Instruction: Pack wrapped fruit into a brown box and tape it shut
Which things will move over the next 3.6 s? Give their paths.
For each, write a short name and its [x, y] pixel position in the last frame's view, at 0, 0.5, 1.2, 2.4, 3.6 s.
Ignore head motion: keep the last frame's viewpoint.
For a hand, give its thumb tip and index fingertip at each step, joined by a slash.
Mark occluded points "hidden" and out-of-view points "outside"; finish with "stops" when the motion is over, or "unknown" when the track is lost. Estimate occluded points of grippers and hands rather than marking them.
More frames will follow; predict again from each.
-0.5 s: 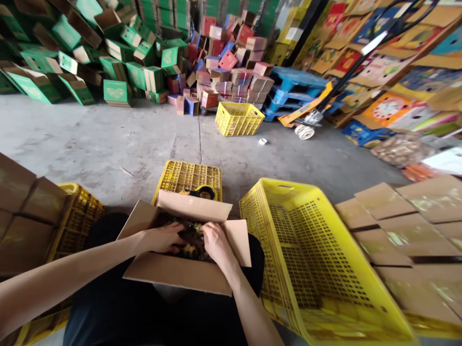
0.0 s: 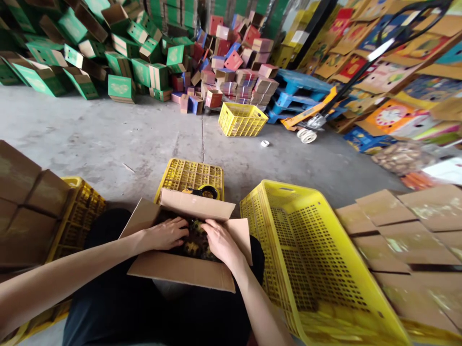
left hand: [181, 242]/[186, 238] [185, 244]/[195, 230] [169, 227]/[174, 229] [171, 220]/[179, 215] [165, 235]/[173, 235]
right hand: [212, 236]/[200, 229] [214, 239]/[208, 242] [188, 246]/[187, 241] [206, 233]/[196, 230] [204, 249]/[194, 253]

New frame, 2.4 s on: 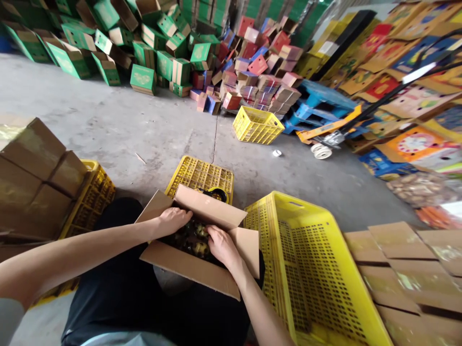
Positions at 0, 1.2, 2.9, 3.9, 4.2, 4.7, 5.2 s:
brown cardboard box: [196, 241] [196, 243] [195, 239] [198, 229] stops
left hand: [180, 218]/[188, 215] [172, 232]/[180, 234] [151, 224]/[156, 221] [155, 224]/[157, 212] [157, 225]/[164, 211] [158, 223]/[170, 214] [161, 223]/[174, 215]
right hand: [214, 238]/[203, 233] [211, 253]/[199, 256] [237, 267]/[245, 256] [235, 252]/[233, 241] [239, 250]/[240, 234] [237, 250]/[236, 232] [236, 246]/[231, 233]

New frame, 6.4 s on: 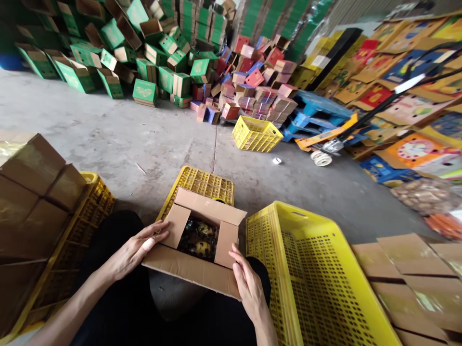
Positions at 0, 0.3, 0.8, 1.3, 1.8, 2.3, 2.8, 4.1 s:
left hand: [156, 239]/[169, 231] [158, 238]/[170, 227] [159, 238]/[170, 233] [143, 246]/[169, 232] [159, 245]/[170, 240] [161, 246]/[169, 242] [158, 251]/[169, 238] [165, 254]/[180, 231]
right hand: [234, 262]/[228, 252] [235, 262]/[228, 251] [236, 277]/[229, 251] [232, 274]/[229, 251] [233, 266]/[227, 251] [234, 267]/[228, 253] [230, 272]/[227, 253] [221, 274]/[219, 248]

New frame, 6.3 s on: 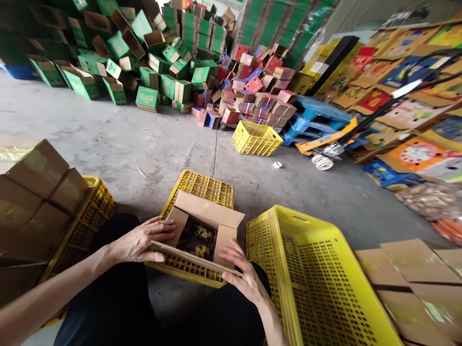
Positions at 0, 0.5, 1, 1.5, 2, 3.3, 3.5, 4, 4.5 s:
left hand: [162, 259]/[177, 235] [162, 259]/[178, 236] [161, 254]/[173, 236] [168, 237]/[173, 229] [169, 235]/[162, 202] [169, 237]/[175, 220] [168, 241]/[179, 237] [177, 254]/[188, 240] [179, 254]/[187, 240]
right hand: [223, 274]/[219, 255] [219, 281]/[217, 262] [228, 272]/[222, 261] [230, 260]/[225, 256] [230, 258]/[226, 255] [230, 260]/[234, 244] [230, 261]/[230, 250] [217, 263]/[214, 249] [237, 236]/[243, 225]

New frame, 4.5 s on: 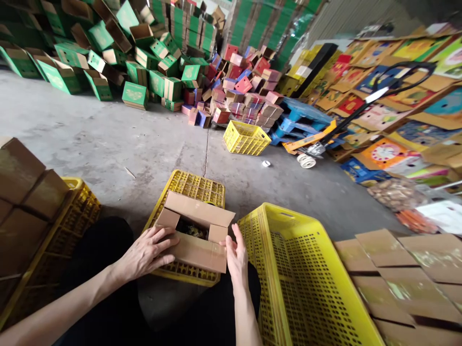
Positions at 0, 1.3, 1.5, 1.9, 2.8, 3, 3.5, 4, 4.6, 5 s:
left hand: [170, 255]/[179, 240] [164, 221]/[152, 195] [165, 215]/[162, 194] [163, 220]/[165, 200] [163, 219]/[165, 213] [163, 213]/[163, 215] [164, 209]/[161, 214] [165, 210]/[161, 215] [162, 214]/[162, 216] [162, 216]/[161, 216]

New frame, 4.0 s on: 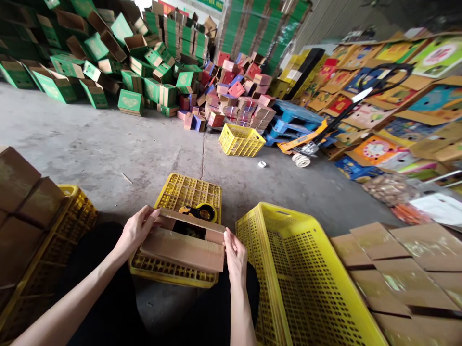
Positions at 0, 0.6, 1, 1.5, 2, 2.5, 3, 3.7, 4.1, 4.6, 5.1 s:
left hand: [160, 212]/[157, 217] [158, 216]/[158, 218] [157, 218]/[158, 218] [157, 219]/[158, 217] [158, 217]/[159, 217] [156, 218]/[158, 217] [156, 218]/[158, 218] [157, 223]/[158, 221] [160, 230]/[161, 214] [187, 261]/[187, 231] [188, 260]/[187, 228]
right hand: [226, 232]/[224, 229] [224, 235]/[223, 230] [223, 238]/[223, 231] [222, 239]/[223, 231] [221, 237]/[223, 231] [222, 236]/[220, 232] [220, 238]/[220, 233] [220, 241]/[227, 231] [220, 241]/[224, 230] [219, 239]/[225, 229] [186, 237]/[189, 221]

